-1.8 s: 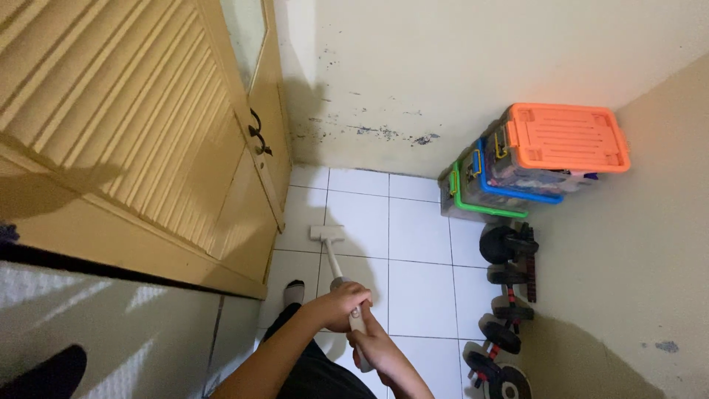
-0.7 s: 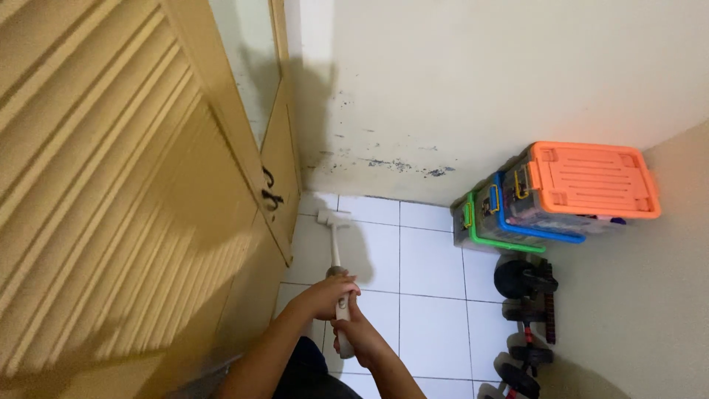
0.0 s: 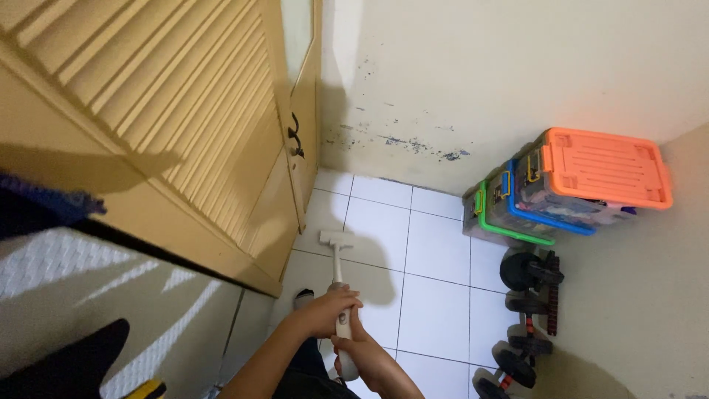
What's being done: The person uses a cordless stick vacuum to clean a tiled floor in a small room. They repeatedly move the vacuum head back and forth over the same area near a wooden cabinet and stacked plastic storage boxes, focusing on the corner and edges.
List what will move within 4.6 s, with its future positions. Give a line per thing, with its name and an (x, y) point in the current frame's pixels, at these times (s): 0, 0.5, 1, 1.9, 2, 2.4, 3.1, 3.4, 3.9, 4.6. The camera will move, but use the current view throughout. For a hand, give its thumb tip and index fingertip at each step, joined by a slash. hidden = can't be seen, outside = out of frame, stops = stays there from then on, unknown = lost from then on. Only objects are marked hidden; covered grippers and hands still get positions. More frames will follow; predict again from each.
white cordless stick vacuum: (338, 286) (339, 214) (341, 214) (325, 272) (326, 258) (333, 195) (330, 252) (344, 310) (352, 278) (357, 201)
left hand: (348, 328)/(362, 308) (345, 260)/(361, 237) (345, 252)/(361, 237) (334, 310)/(346, 298) (333, 294)/(346, 286) (328, 241)/(350, 216) (330, 301)/(348, 279) (353, 362)/(367, 341) (347, 332)/(371, 310) (350, 251)/(372, 229)
right hand: (333, 337)/(358, 301) (336, 255)/(356, 232) (334, 255)/(356, 231) (313, 323)/(342, 289) (315, 309)/(342, 276) (326, 234)/(347, 209) (319, 301)/(345, 272) (338, 381)/(360, 335) (346, 338)/(366, 304) (349, 240)/(369, 223)

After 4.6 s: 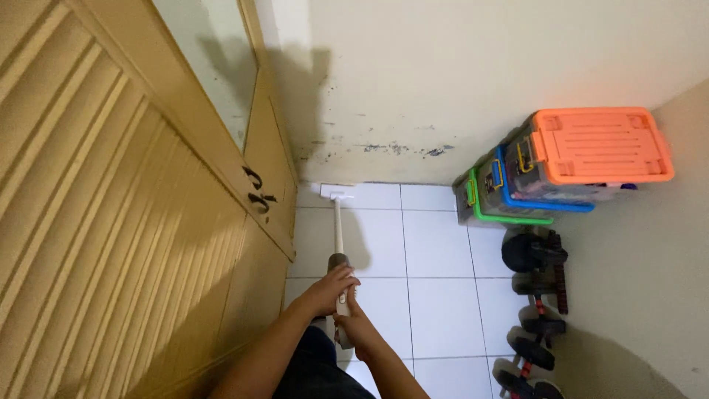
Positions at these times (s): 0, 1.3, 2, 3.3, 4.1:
white cordless stick vacuum: (338, 258) (357, 337) (364, 282) (377, 308) (388, 311)
left hand: (339, 314)/(359, 284) (376, 390)/(382, 359) (379, 331)/(383, 306) (393, 356)/(397, 331) (408, 351)/(411, 336)
right hand: (334, 315)/(355, 283) outside/(376, 369) (363, 357)/(381, 311) (378, 391)/(391, 337) (400, 398)/(400, 337)

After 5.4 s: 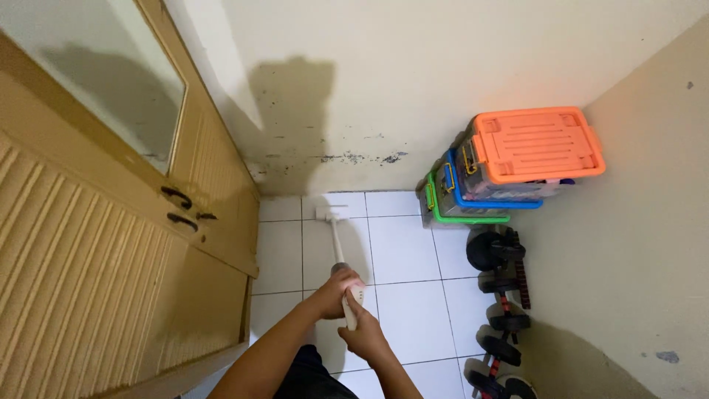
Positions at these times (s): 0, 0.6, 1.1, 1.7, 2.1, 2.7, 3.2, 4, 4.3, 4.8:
white cordless stick vacuum: (340, 267) (351, 305) outside (369, 325) (359, 256) (378, 332) outside (378, 272) (376, 275) (400, 379)
left hand: (359, 308)/(365, 290) (374, 343)/(378, 328) outside (388, 372)/(395, 352) (377, 300)/(383, 283) (399, 383)/(405, 356) outside (393, 319)/(400, 299) (394, 326)/(401, 304) outside
right hand: (345, 332)/(348, 287) (354, 380)/(362, 330) outside outside/(381, 354) (361, 317)/(369, 278) outside/(395, 362) outside (387, 338)/(391, 297) (386, 342)/(391, 302) outside

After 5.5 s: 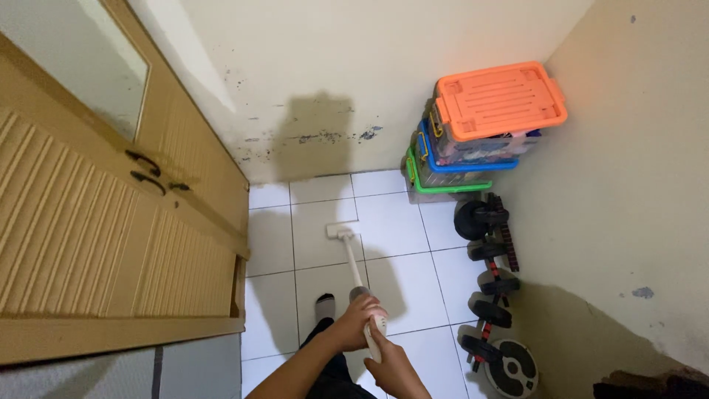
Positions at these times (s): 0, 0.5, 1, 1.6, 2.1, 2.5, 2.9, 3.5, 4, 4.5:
white cordless stick vacuum: (359, 290) (343, 208) (351, 221) (389, 320) (386, 289) (375, 218) (375, 206) (405, 292) (407, 301) (385, 224)
left hand: (382, 341)/(387, 319) (360, 255)/(367, 235) (370, 268)/(376, 247) (419, 371)/(422, 350) (408, 337)/(411, 316) (390, 264)/(395, 243) (388, 251)/(396, 233) (431, 340)/(426, 299) (443, 355)/(436, 326) (404, 267)/(407, 244)
right hand: (370, 360)/(369, 317) (350, 257)/(353, 226) (357, 273)/(362, 239) (400, 398)/(406, 347) (406, 366)/(395, 318) (387, 273)/(385, 238) (385, 258)/(387, 226) (419, 368)/(422, 320) (415, 380)/(416, 329) (394, 280)/(394, 245)

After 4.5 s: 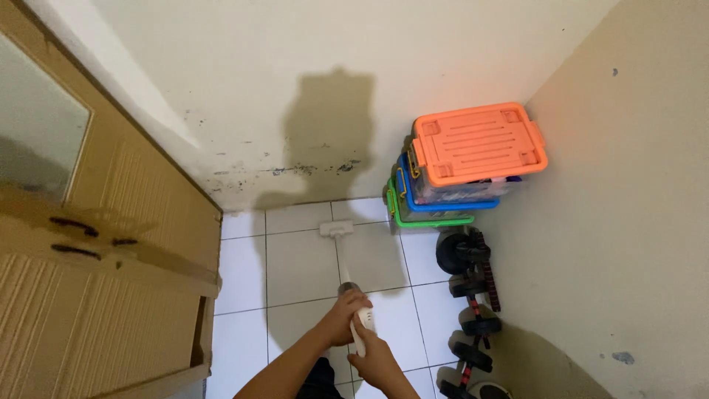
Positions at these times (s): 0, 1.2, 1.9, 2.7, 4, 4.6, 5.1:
white cordless stick vacuum: (348, 286) outside (369, 284) (400, 382) (373, 268) (412, 368) outside
left hand: (368, 333)/(372, 308) outside (389, 329)/(393, 305) outside (388, 313)/(395, 294) outside/(441, 395) outside
right hand: (352, 358)/(355, 313) outside (377, 353)/(377, 308) outside (387, 335)/(384, 293) outside outside

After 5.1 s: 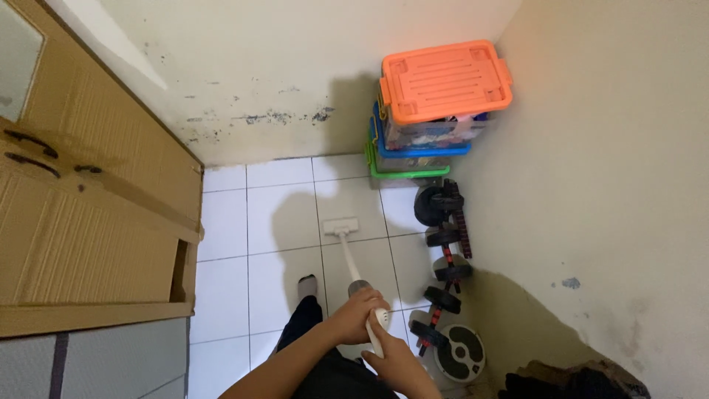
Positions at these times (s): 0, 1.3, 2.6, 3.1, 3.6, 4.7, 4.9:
white cordless stick vacuum: (359, 285) (346, 222) (345, 198) (348, 202) (376, 282) (355, 189) (356, 178)
left hand: (383, 336)/(390, 312) (365, 271)/(370, 247) (362, 245)/(369, 226) (365, 250)/(371, 227) (400, 337)/(405, 306) (369, 236)/(376, 214) (371, 226)/(378, 204)
right hand: (363, 351)/(370, 311) (347, 276)/(354, 242) (348, 246)/(354, 220) (348, 249)/(357, 228) (379, 340)/(388, 310) (359, 230)/(363, 205) (363, 216)/(366, 195)

